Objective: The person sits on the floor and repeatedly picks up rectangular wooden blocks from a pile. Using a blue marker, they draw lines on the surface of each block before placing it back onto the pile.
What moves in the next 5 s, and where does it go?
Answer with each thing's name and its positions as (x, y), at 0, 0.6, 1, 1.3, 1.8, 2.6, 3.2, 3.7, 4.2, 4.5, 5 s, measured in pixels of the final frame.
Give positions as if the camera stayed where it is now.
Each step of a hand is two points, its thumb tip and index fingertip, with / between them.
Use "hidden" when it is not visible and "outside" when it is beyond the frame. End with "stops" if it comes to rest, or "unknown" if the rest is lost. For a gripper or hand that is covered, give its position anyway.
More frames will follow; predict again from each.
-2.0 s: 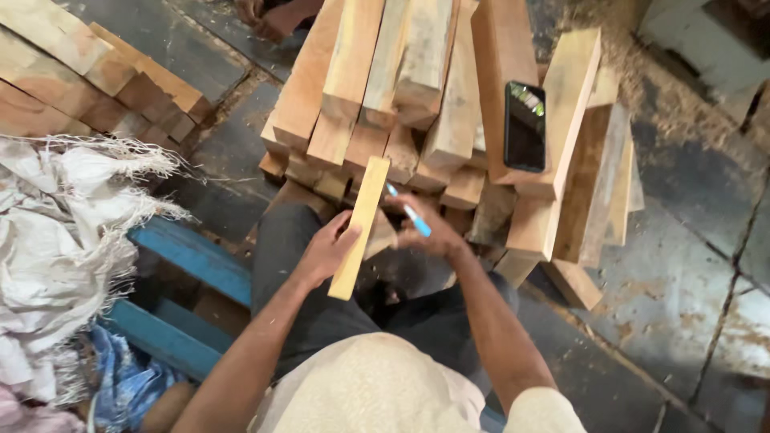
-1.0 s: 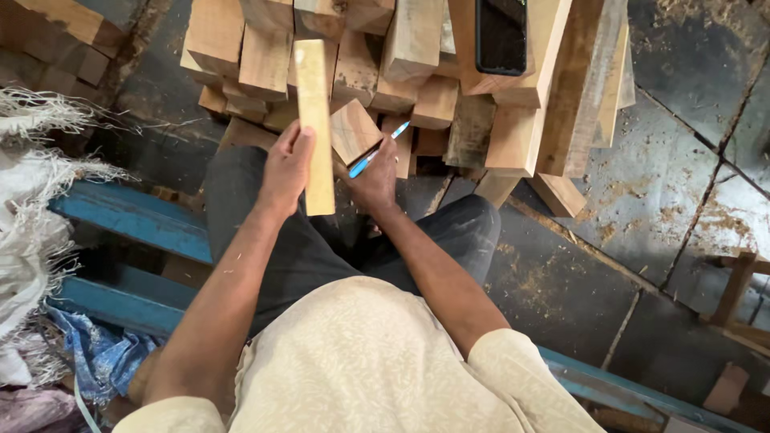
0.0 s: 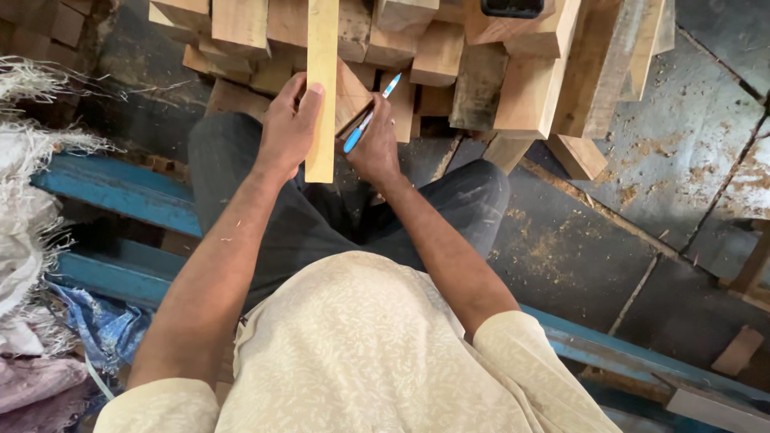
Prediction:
flat yellow wooden strip: (321, 84) (322, 85) (322, 85) (324, 82) (276, 77) (183, 114) (249, 101) (300, 99) (302, 95) stops
blue and white marker: (372, 113) (400, 83) (378, 74) (375, 116) (320, 192) (369, 121) (350, 119) (353, 136) (398, 112) (377, 77) (366, 75)
square wooden block, tan: (348, 99) (346, 103) (346, 103) (346, 103) (346, 103) (370, 147) (317, 96) (331, 113) stops
left hand: (318, 87)/(324, 82) (321, 86)/(328, 82) (319, 84)/(326, 79) (321, 86)/(328, 80) (271, 83)/(286, 77) (167, 117)/(191, 108) (240, 107)/(256, 93) (294, 99)/(307, 92) (298, 98)/(305, 89) stops
right hand: (331, 141)/(374, 92) (385, 75)/(380, 60) (354, 68)/(355, 58) (354, 117)/(351, 106) (315, 187)/(303, 165) (365, 157)/(366, 110) (305, 130)/(350, 95) (311, 155)/(355, 116) (385, 102)/(381, 94) (354, 70)/(350, 61) (341, 75)/(340, 68)

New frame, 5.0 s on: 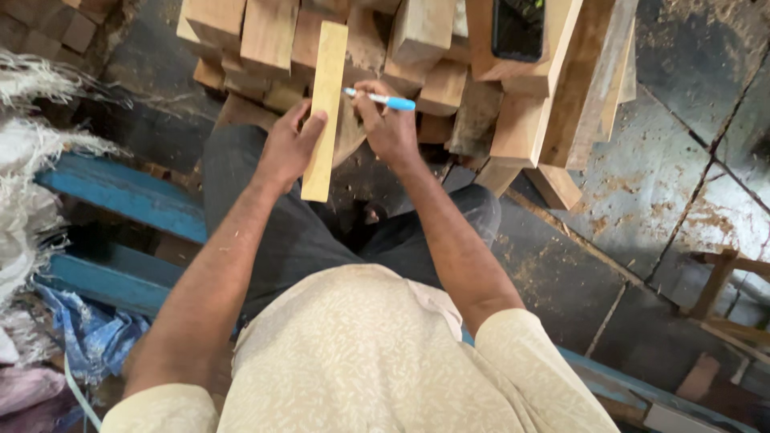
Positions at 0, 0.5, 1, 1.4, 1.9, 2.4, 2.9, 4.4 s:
flat yellow wooden strip: (325, 112) (324, 108) (323, 112) (318, 122) (290, 101) (335, 113) stops
blue and white marker: (380, 99) (377, 98) (374, 140) (375, 87) (372, 128) (373, 144) (411, 129) (380, 103)
left hand: (323, 114)/(322, 104) (321, 114)/(325, 107) (323, 115)/(324, 105) (314, 127)/(313, 113) (286, 107)/(297, 102) (332, 117)/(336, 110) (332, 114)/(332, 107) (335, 110)/(334, 102)
right hand: (359, 97)/(356, 91) (354, 94)/(352, 89) (353, 143)/(352, 150) (352, 85)/(346, 70) (329, 163)/(363, 112) (333, 150)/(374, 127) (398, 115)/(395, 102) (364, 106)/(364, 130)

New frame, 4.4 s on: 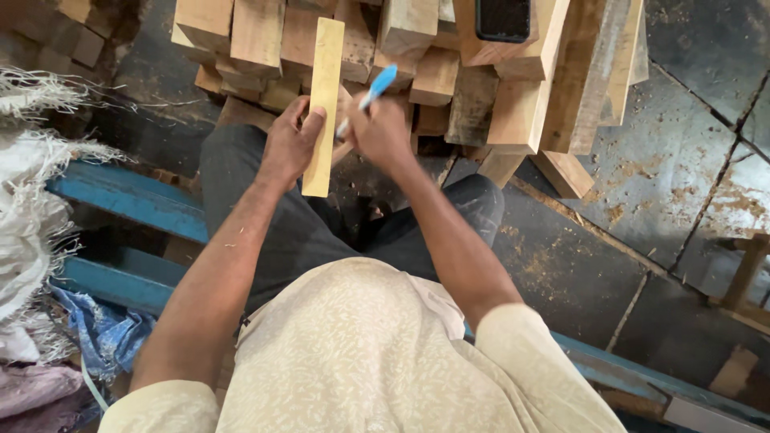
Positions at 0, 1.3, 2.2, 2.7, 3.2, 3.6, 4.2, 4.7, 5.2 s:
flat yellow wooden strip: (322, 107) (233, 140) (206, 133) (165, 147) (157, 150) (102, 176) (150, 144) (270, 131) (312, 125)
blue and white marker: (367, 100) (442, 163) (683, 125) outside (269, 21) (220, 12) (367, 71) (368, 141) (361, 147)
square wooden block, tan: (343, 126) (407, 146) (628, 134) (616, 15) (570, 60) stops
square wooden block, orange-brown: hidden hidden hidden hidden outside outside (306, 128) (328, 135) (337, 137)
left hand: (321, 110)/(321, 102) (224, 143)/(240, 138) (196, 138)/(212, 132) (152, 149)/(172, 142) (141, 155)/(163, 147) (86, 181)/(113, 169) (139, 153)/(160, 139) (262, 137)/(275, 125) (307, 127)/(316, 122)
right hand: (351, 104)/(352, 129) (401, 177)/(432, 145) (666, 95)/(669, 105) outside (339, 41)/(270, 35) (280, 54)/(233, 34) (310, 129)/(354, 46) (312, 159)/(356, 129) (310, 170)/(354, 136)

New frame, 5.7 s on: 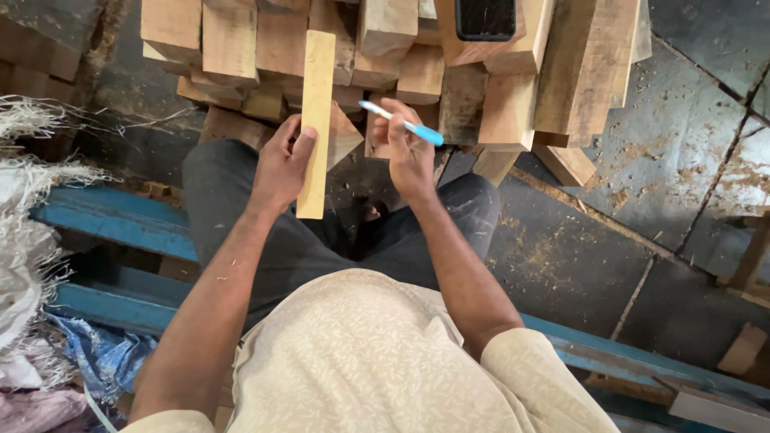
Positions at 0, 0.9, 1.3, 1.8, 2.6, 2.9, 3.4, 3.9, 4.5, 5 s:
flat yellow wooden strip: (315, 124) (318, 117) (317, 118) (264, 131) (300, 110) (304, 113) (306, 114) (307, 110) (308, 108) (149, 99)
blue and white marker: (401, 123) (371, 116) (375, 154) (351, 103) (377, 121) (402, 120) (373, 106) (362, 98) (356, 186) (280, 142)
square wooden block, orange-brown: (340, 135) (340, 135) (340, 135) (329, 139) (331, 122) stops
left hand: (313, 129)/(315, 118) (316, 122)/(314, 110) (317, 123)/(316, 114) (257, 136)/(271, 127) (293, 116)/(305, 110) (300, 117)/(310, 110) (303, 117)/(310, 109) (304, 116)/(307, 105) (304, 114)/(306, 105) (140, 115)/(162, 103)
right hand: (394, 118)/(386, 103) (355, 112)/(350, 103) (358, 151)/(354, 163) (361, 154)/(335, 105) (336, 162)/(362, 111) (374, 132)/(397, 96) (359, 100)/(354, 90) (344, 95)/(344, 85) (339, 192)/(337, 188) (310, 169)/(301, 150)

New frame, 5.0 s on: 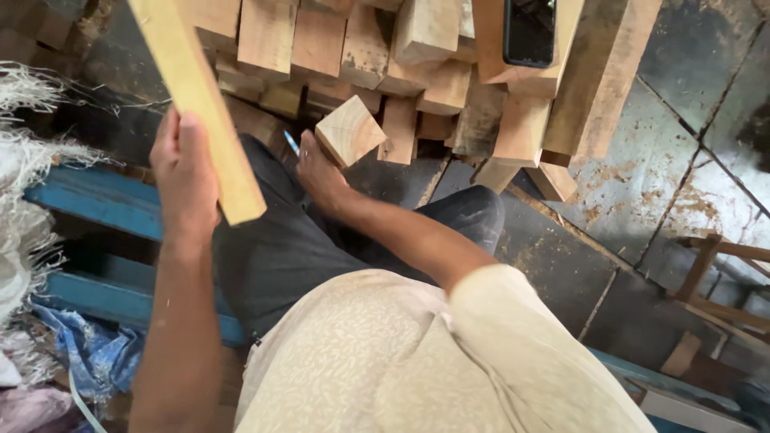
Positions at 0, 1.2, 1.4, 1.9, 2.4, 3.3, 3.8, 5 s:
flat yellow wooden strip: (199, 96) (271, 123) (296, 127) (323, 140) (320, 137) (327, 125) (330, 128) (321, 130)
blue and white marker: (294, 146) (374, 139) (365, 152) (356, 154) (400, 135) (376, 126) (380, 126) (388, 98)
square wooden block, orange-brown: (349, 132) (348, 118) (342, 139) (342, 148) (359, 150) stops
left hand: (191, 112)/(209, 101) (264, 133)/(273, 114) (291, 136)/(303, 122) (319, 146)/(328, 143) (318, 147)/(319, 133) (324, 133)/(326, 120) (329, 130)/(328, 121) (320, 135)/(318, 126)
right hand: (322, 175)/(314, 155) (322, 158)/(365, 123) (318, 171)/(362, 138) (321, 182)/(356, 143) (389, 130)/(381, 117) (362, 123)/(361, 108) (365, 122)/(365, 108) (374, 103)/(365, 89)

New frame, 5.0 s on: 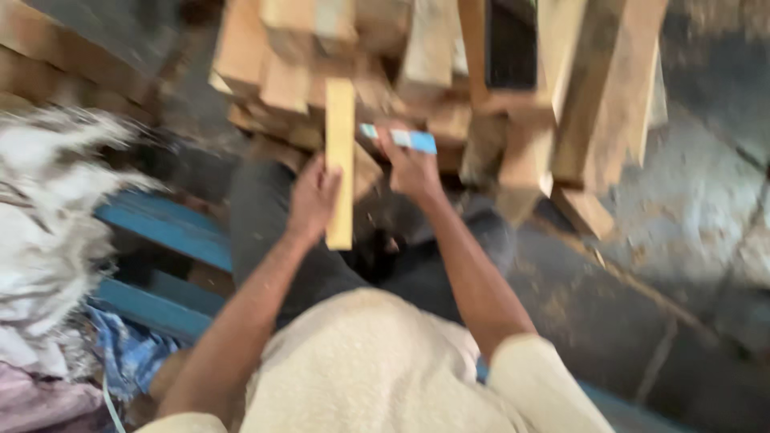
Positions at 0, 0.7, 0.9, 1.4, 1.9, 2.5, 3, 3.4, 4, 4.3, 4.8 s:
flat yellow wooden strip: (339, 164) (342, 186) (306, 150) (350, 148) (354, 148) (356, 148) (354, 143) (356, 144) (295, 139) (246, 189) (230, 186)
blue and white marker: (398, 137) (379, 183) (399, 172) (398, 171) (430, 152) (403, 141) (392, 191) (403, 109) (403, 193) (376, 195) (337, 35)
square wooden block, orange-brown: (363, 172) (357, 194) (365, 167) (372, 158) (373, 155) (373, 155) (373, 155) (373, 155) (373, 155) (363, 163) (285, 79)
left hand: (337, 167)/(339, 161) (332, 181)/(337, 169) (305, 157)/(316, 158) (348, 152)/(356, 150) (353, 150)/(358, 147) (354, 149)/(358, 146) (353, 148)/(353, 143) (355, 147)/(354, 141) (289, 146)/(301, 142) (238, 190)/(250, 180) (219, 190)/(234, 179)
right hand: (385, 142)/(378, 130) (365, 218)/(364, 157) (351, 196)/(395, 156) (357, 181)/(396, 156) (409, 150)/(412, 135) (387, 138)/(387, 130) (376, 191)/(375, 187) (384, 117)/(382, 124) (375, 204)/(403, 176) (352, 196)/(386, 167) (285, 62)/(339, 26)

